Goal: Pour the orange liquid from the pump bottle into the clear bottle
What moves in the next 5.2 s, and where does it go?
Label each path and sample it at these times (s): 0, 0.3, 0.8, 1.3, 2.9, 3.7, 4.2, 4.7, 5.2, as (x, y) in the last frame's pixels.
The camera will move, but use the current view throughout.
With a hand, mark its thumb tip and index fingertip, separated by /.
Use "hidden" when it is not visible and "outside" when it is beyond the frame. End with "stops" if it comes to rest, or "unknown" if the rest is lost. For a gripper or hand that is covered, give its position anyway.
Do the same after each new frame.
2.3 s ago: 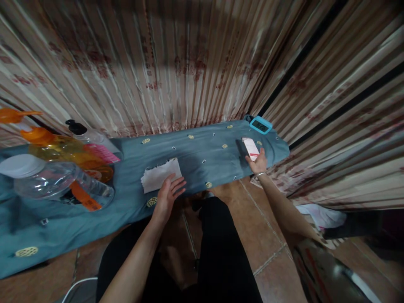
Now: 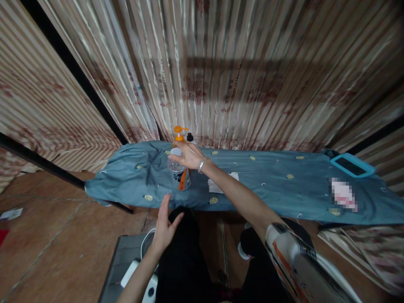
white bottle cap: (175, 152) (175, 152) (175, 153) hidden (261, 187) stops
orange soap bottle: (180, 143) (180, 143) (180, 143) (180, 143) (180, 143) (180, 143) (200, 152) (223, 162) (217, 168)
orange pump head with tube: (179, 134) (179, 134) (179, 134) (179, 134) (179, 134) (179, 134) (204, 134) (232, 134) (226, 147)
left hand: (181, 211)/(170, 195) (189, 169)/(168, 156) (187, 169)/(170, 156) (188, 169)/(170, 156) (188, 169)/(170, 155) (187, 169)/(170, 156) (188, 170)/(170, 156) (189, 179)/(158, 164) (226, 177)/(209, 159)

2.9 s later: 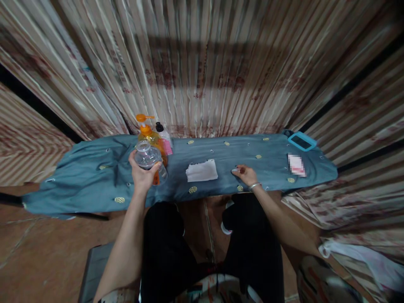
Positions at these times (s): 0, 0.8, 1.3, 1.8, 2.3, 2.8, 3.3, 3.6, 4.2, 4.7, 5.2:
orange soap bottle: (153, 143) (153, 143) (175, 147) (196, 152) (192, 156) stops
orange pump head with tube: (143, 124) (143, 124) (172, 122) (202, 121) (198, 135) (195, 135) (193, 135) (193, 134) stops
left hand: (161, 163)/(137, 151) (160, 164)/(137, 152) (161, 164)/(138, 152) (163, 173)/(122, 162) (202, 166)/(183, 150) (200, 167)/(186, 155) stops
right hand: (234, 167)/(234, 164) (155, 138)/(155, 130) unknown

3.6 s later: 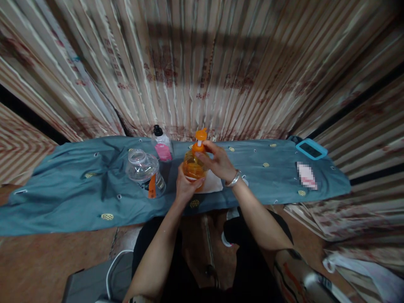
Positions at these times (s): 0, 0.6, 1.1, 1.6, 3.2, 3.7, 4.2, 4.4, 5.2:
orange pump head with tube: (199, 143) (199, 141) (199, 141) (200, 140) (210, 115) (220, 107) (241, 116) (254, 120) outside
right hand: (193, 152)/(194, 145) (194, 150)/(196, 144) (194, 149)/(197, 143) (193, 149)/(199, 143) (200, 130)/(204, 128) (206, 122)/(211, 119) (226, 127)/(229, 118) (239, 130)/(241, 120) (394, 108)/outside

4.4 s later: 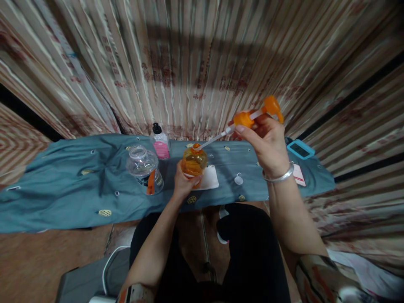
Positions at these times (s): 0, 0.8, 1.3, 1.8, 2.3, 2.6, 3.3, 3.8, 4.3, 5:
large clear plastic bottle: (145, 169) (145, 169) (145, 169) (145, 169) (145, 169) (145, 169) (145, 169) (145, 168) (153, 187) (217, 210)
orange soap bottle: (194, 161) (194, 162) (196, 162) (196, 161) (189, 166) (193, 167) (196, 167) (198, 168) (203, 168) (203, 168)
orange pump head with tube: (247, 119) (384, 103) (238, 144) (230, 155) stops
left hand: (201, 175)/(185, 161) (200, 175)/(185, 161) (199, 175)/(184, 162) (199, 176)/(183, 161) (196, 179)/(179, 161) (198, 178)/(180, 158) (168, 195)/(161, 189) (161, 179)/(140, 169) (170, 198)/(157, 193) (230, 242)/(221, 213)
right hand: (234, 127)/(236, 118) (356, 110)/(370, 99) (232, 148)/(232, 140) (225, 154)/(225, 147) (213, 171)/(213, 161) (196, 173)/(195, 164) unknown

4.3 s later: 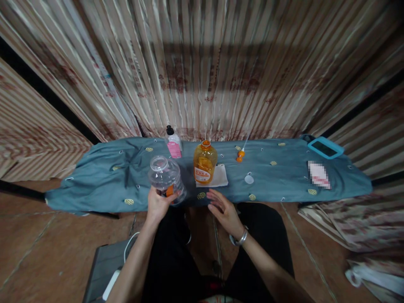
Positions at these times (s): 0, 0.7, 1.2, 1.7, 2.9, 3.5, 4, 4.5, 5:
large clear plastic bottle: (166, 179) (221, 202) (252, 201) (248, 193) (251, 195) (256, 200) (259, 202) stops
orange soap bottle: (205, 163) (205, 163) (205, 163) (212, 157) (216, 160) stops
left hand: (181, 190)/(170, 186) (230, 229)/(225, 206) (204, 179)/(186, 157) (215, 172)/(204, 158) (219, 175)/(208, 159) (218, 174)/(208, 158) (220, 174)/(209, 157) stops
right hand: (210, 202)/(209, 191) (237, 220)/(226, 215) (266, 220)/(247, 205) (267, 212)/(253, 204) (276, 217)/(261, 209) (291, 231)/(272, 219) (296, 239)/(277, 224) (296, 238)/(279, 223) (300, 244)/(284, 225)

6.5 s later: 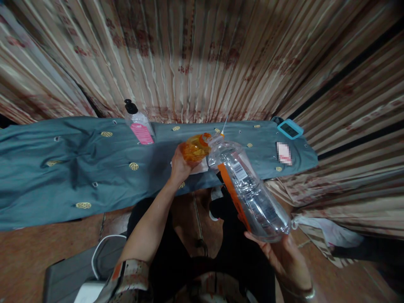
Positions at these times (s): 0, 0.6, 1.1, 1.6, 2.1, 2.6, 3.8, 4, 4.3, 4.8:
right hand: (282, 230)/(270, 214) (280, 234)/(270, 214) (278, 234)/(270, 215) (279, 236)/(270, 216) (275, 243)/(267, 219) (272, 244)/(267, 221) (279, 245)/(265, 213) (280, 246)/(266, 216) (281, 247)/(265, 216) (281, 243)/(263, 212)

